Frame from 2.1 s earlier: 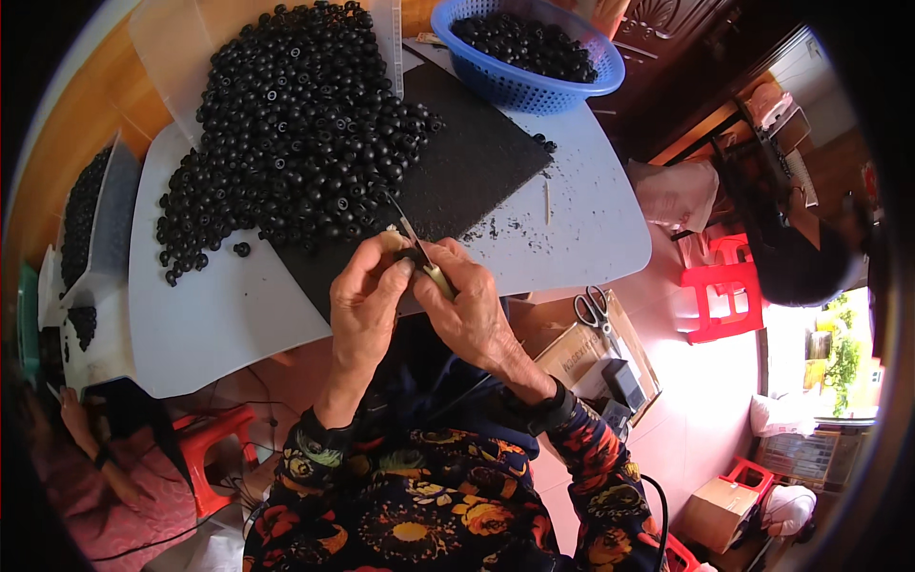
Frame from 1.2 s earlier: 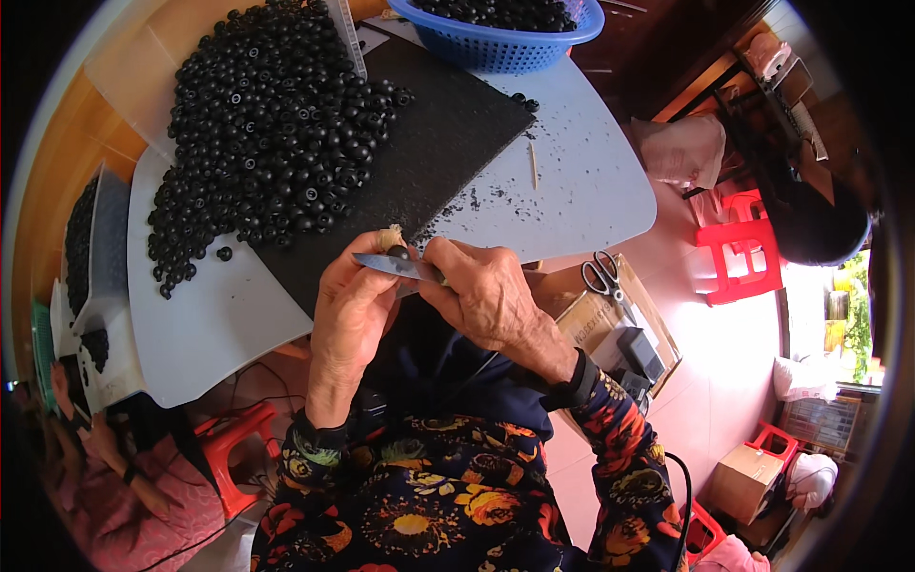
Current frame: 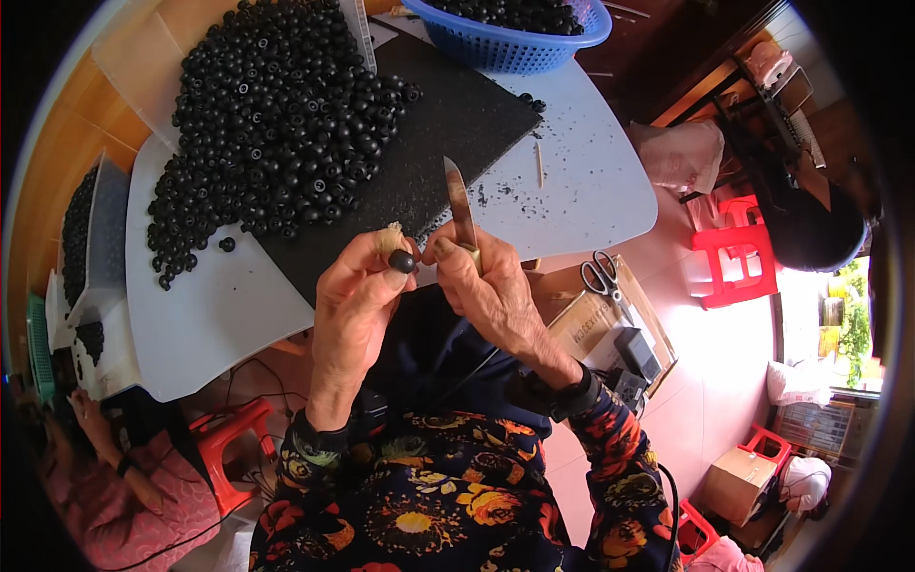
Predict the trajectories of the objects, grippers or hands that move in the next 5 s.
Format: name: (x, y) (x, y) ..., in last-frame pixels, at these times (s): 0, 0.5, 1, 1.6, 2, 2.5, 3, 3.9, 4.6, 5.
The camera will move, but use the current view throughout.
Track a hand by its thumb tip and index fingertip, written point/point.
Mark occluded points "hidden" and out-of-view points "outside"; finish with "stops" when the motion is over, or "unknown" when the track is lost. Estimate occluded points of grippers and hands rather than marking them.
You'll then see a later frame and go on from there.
small knife with pale green handle: (466, 240) (458, 245) (465, 239) (465, 235) (444, 222) (473, 127) (463, 179) (457, 175) (445, 187) (426, 212)
black plastic bead: (402, 262) (407, 257) (412, 255) (412, 250) (397, 243) hidden hidden hidden hidden hidden
left hand: (397, 273)/(409, 244) (402, 267)/(408, 236) (406, 263)/(412, 233) (402, 257)/(416, 236) (394, 247)/(415, 225) (349, 241)/(366, 230) (344, 236)/(336, 204) (356, 237)/(350, 207) (377, 236)/(372, 214) (384, 244)/(384, 214)
right hand: (436, 249)/(434, 262) (433, 244)/(422, 261) (435, 242)/(431, 259) (435, 240)/(423, 238) (419, 239)/(409, 229) (451, 109)/(447, 122) (440, 188)/(435, 187) (436, 188)/(432, 189) (429, 196)/(419, 207) (405, 215)/(400, 237)

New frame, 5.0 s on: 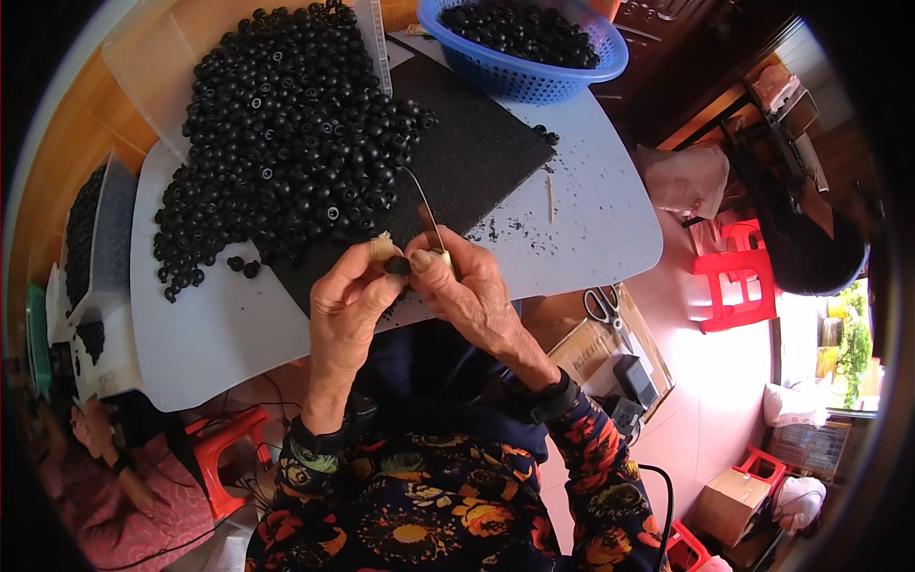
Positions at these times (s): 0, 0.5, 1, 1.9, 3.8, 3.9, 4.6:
small knife with pale green handle: (439, 247) (457, 254) (444, 299) (438, 310) (448, 272) (446, 267) (443, 149)
black plastic bead: (397, 266) (396, 267) (410, 278) (411, 295) (416, 286) (414, 283) hidden
left hand: (396, 276)/(396, 246) (397, 278)/(404, 249) (402, 292)/(413, 264) (400, 307)/(422, 280) (415, 297)/(423, 268) (413, 294)/(422, 267) (341, 271)/(351, 248)
right hand: (419, 251)/(412, 270) (437, 262)/(433, 263) (432, 311)/(452, 288) (427, 321)/(443, 294) (422, 285)/(428, 270) (419, 286)/(424, 271) (415, 162)/(420, 154)

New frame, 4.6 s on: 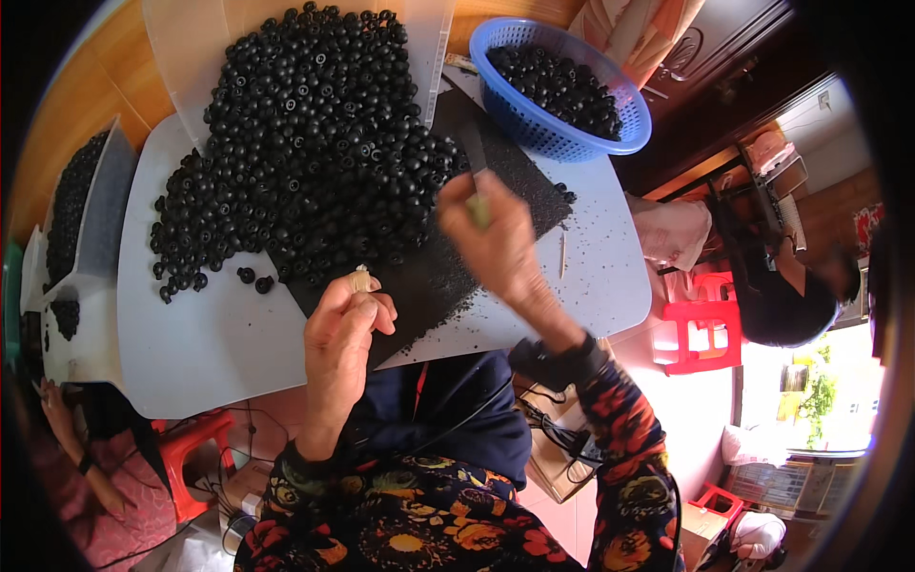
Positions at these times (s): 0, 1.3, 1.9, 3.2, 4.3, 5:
small knife with pale green handle: (479, 197) (485, 314) (491, 321) (464, 356) (453, 363) (451, 363)
left hand: (365, 303)/(375, 281) (428, 342)/(444, 321) (437, 336)/(445, 310) (439, 350)/(455, 326) (425, 352)/(441, 324) (427, 354)/(443, 328)
right hand: (450, 206)/(455, 199) (455, 327)/(446, 323) (465, 325)/(456, 333) (451, 367)/(464, 337) (439, 374)/(463, 360) (441, 367)/(458, 345)

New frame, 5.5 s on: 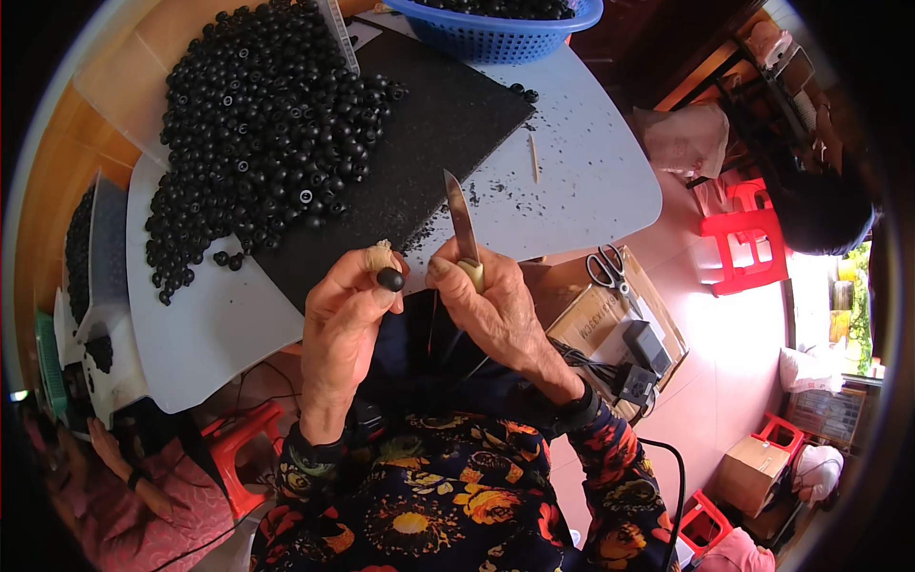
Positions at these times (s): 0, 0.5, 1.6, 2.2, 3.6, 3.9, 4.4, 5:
small knife with pale green handle: (469, 260) (456, 265) (508, 25) (373, 186) (400, 167) (433, 162) (433, 166) (454, 169)
black plastic bead: hidden hidden hidden hidden (338, 229) (359, 224) (369, 231) (389, 252)
left hand: (387, 288)/(397, 266) (400, 291)/(405, 263) (345, 260)/(350, 244) (323, 250)/(342, 243) (341, 238)/(345, 211) (358, 231)/(364, 207) (367, 237)/(373, 218) (397, 263)/(395, 237)
right hand: (430, 270)/(440, 284) (425, 272)/(420, 295) (471, 7)/(479, 26) (358, 215)/(367, 193) (380, 190)/(366, 190) (440, 140)/(400, 148) (442, 141)/(406, 165) (463, 149)/(429, 175)

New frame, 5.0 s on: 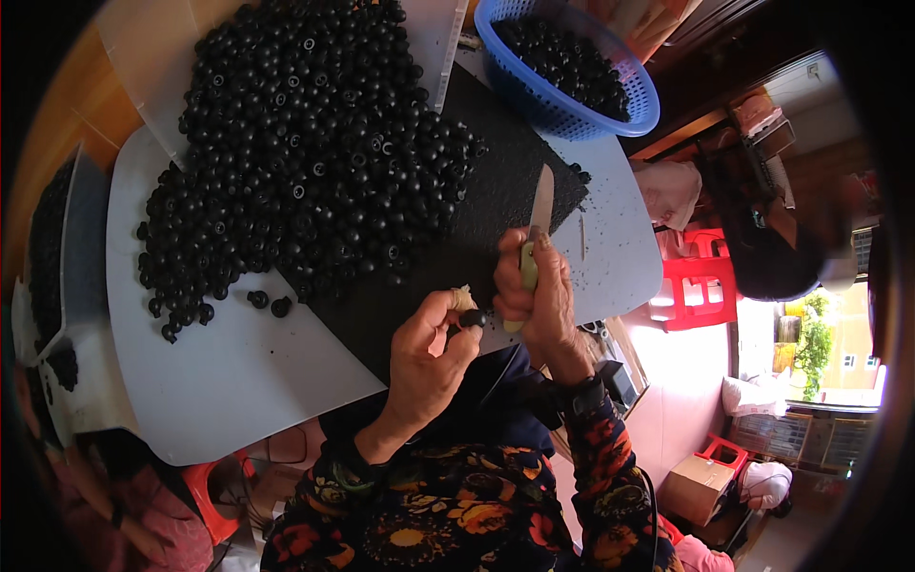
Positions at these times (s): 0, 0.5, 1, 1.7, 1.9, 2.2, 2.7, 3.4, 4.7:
small knife with pale green handle: (532, 246) (476, 242) (503, 267) (479, 325) (477, 326) (472, 335) (491, 360) (494, 360) (536, 350)
black plastic bead: (470, 319) (448, 307) (438, 310) (455, 315) (455, 316) (445, 319) (473, 351) (478, 348) (490, 362)
left hand: (478, 330)/(477, 306) (448, 317)/(452, 296) (436, 322)/(442, 297) (453, 327)/(456, 296) (452, 328)/(455, 295) (438, 335)/(443, 301) (467, 365)/(480, 337) (468, 362)/(483, 337) (486, 372)/(488, 341)
right hand: (546, 231)/(505, 245) (473, 244)/(454, 262) (489, 281)/(486, 281) (471, 339)/(485, 311) (467, 339)/(481, 313) (468, 345)/(473, 324) (482, 373)/(486, 342) (486, 370)/(496, 348) (516, 353)/(505, 368)

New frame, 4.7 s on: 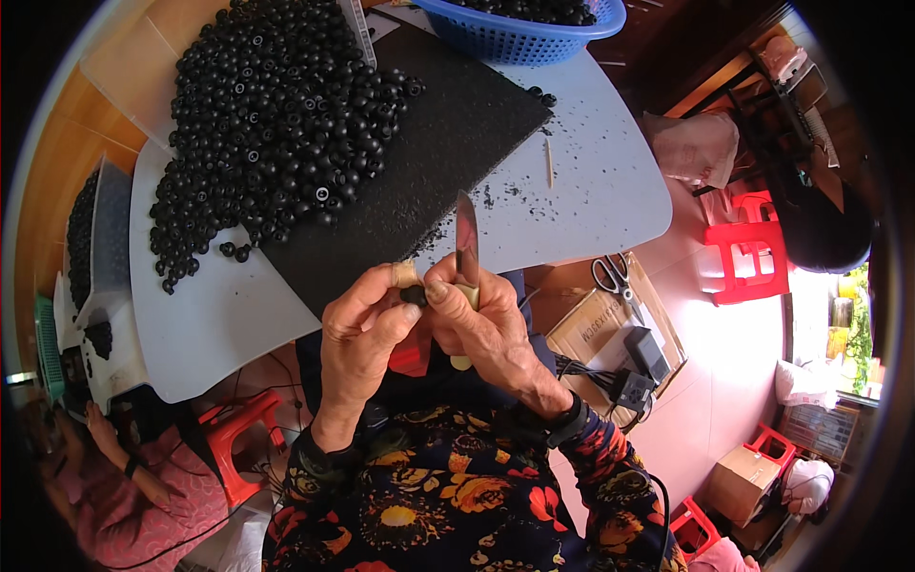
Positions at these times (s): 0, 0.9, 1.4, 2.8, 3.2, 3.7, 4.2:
small knife with pale green handle: (467, 282) (433, 307) (472, 290) (484, 106) (357, 192) (362, 220) (414, 268)
black plastic bead: hidden hidden hidden hidden hidden (332, 233) (386, 255)
left hand: (412, 308)/(416, 274) (403, 300)/(407, 272) (401, 310)/(406, 280) (350, 274)/(372, 262) (297, 271)/(310, 257) (324, 264)/(324, 238) (375, 263)/(377, 238)
right hand: (436, 283)/(433, 303) (420, 319)/(442, 308) (437, 295)/(428, 311) (443, 127)/(437, 123) (347, 207)/(346, 186) (350, 241)/(343, 224) (396, 272)/(387, 242)

